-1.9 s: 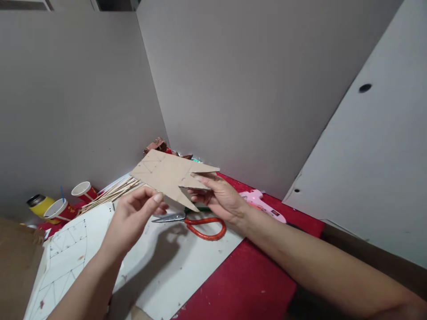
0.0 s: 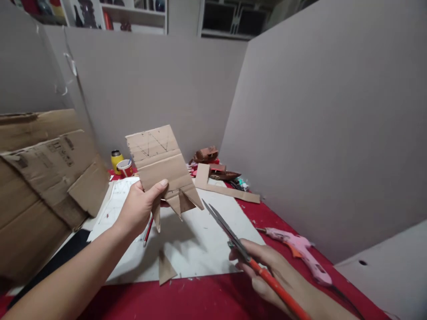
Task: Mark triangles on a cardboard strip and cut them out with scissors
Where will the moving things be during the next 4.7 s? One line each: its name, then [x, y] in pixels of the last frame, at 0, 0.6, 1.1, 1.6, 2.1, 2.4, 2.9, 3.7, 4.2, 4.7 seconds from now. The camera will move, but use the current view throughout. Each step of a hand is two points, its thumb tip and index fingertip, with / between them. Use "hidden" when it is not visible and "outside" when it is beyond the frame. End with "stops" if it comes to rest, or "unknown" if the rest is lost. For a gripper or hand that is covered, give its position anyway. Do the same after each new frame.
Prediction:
cardboard strip with marked triangles: [162, 169] [137, 196] [134, 201] [142, 204] [144, 207] [144, 205] [144, 206] [147, 207] [148, 206] [144, 205]
scissors with green and orange handles: [242, 251] [204, 245] [206, 250] [204, 250] [207, 253] [206, 255] stops
left hand: [172, 180]/[168, 177] [149, 209]/[143, 209] [148, 213]/[142, 213] [154, 218]/[150, 220] [155, 218]/[152, 224] [154, 218]/[152, 225] [155, 218]/[153, 223] [160, 222]/[159, 226] [159, 222]/[157, 227] [153, 221]/[151, 223]
right hand: [239, 274]/[236, 265] [204, 263]/[217, 263] [203, 268]/[214, 270] [202, 268]/[216, 269] [207, 253]/[224, 279] [205, 257]/[224, 278] [205, 265]/[226, 277] [204, 260]/[220, 279] [204, 262]/[223, 280] [209, 264]/[222, 284]

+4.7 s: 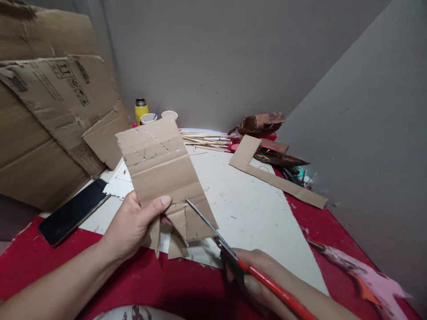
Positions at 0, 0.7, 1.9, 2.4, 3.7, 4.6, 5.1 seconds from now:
cardboard strip with marked triangles: [162, 173] [139, 163] [160, 181] [167, 180] [163, 257] [167, 257] [168, 251]
scissors with green and orange handles: [232, 256] [242, 263] [218, 255] [233, 246] [241, 275] [244, 267] [244, 265]
left hand: [171, 197]/[168, 197] [161, 189]/[156, 184] [176, 200]/[171, 196] [190, 212]/[195, 230] [182, 244]/[171, 239] [186, 239]/[175, 234] [184, 231]/[174, 225]
right hand: [240, 276]/[247, 294] [243, 294]/[247, 295] [215, 280]/[228, 290] [228, 267]/[245, 280] [249, 304]/[255, 304] [249, 299]/[267, 300] [241, 291]/[260, 296]

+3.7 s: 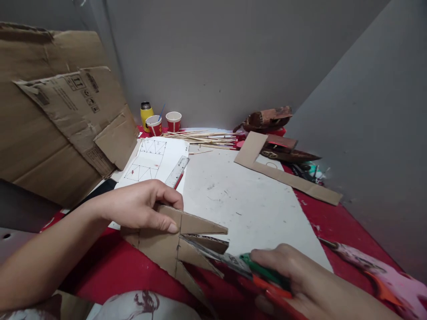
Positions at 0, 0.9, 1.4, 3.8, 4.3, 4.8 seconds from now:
cardboard strip with marked triangles: [167, 244] [170, 243] [171, 238] [209, 254] [206, 251] [183, 230]
scissors with green and orange handles: [244, 266] [246, 259] [246, 257] hidden [260, 258] [245, 209]
left hand: [184, 233]/[174, 230] [187, 228]/[178, 225] [185, 221]/[177, 216] [195, 220]/[190, 212] [194, 214]/[188, 209] [193, 203]/[188, 202]
right hand: [251, 292]/[257, 293] [251, 288]/[269, 289] [243, 280]/[262, 286] unknown

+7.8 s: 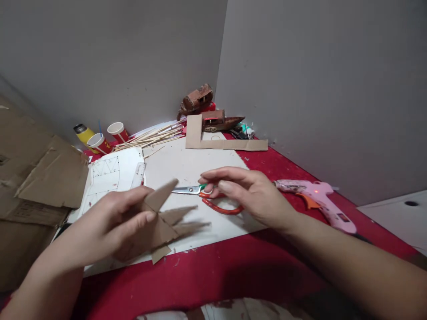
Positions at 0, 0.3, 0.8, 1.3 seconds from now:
cardboard strip with marked triangles: [150, 227] [173, 244] [184, 169] [160, 169]
left hand: [156, 217]/[150, 215] [177, 233]/[184, 227] [154, 195]/[152, 210] [174, 203]/[168, 212]
right hand: [210, 185]/[200, 180] [194, 221]/[193, 224] [244, 156]/[238, 165] [222, 190]/[218, 195]

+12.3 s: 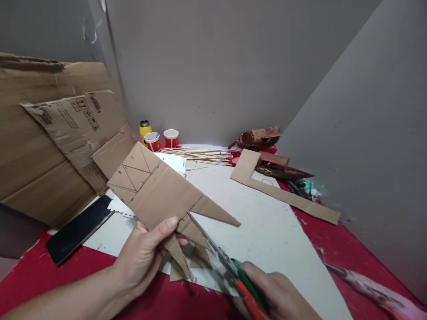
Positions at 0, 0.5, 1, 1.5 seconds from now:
cardboard strip with marked triangles: [160, 196] [171, 205] [167, 247] [167, 245]
scissors with green and orange handles: hidden [252, 267] [242, 278] [245, 274]
left hand: [180, 217]/[178, 210] [174, 245]/[180, 232] [173, 241]/[165, 234] [175, 240]/[161, 231]

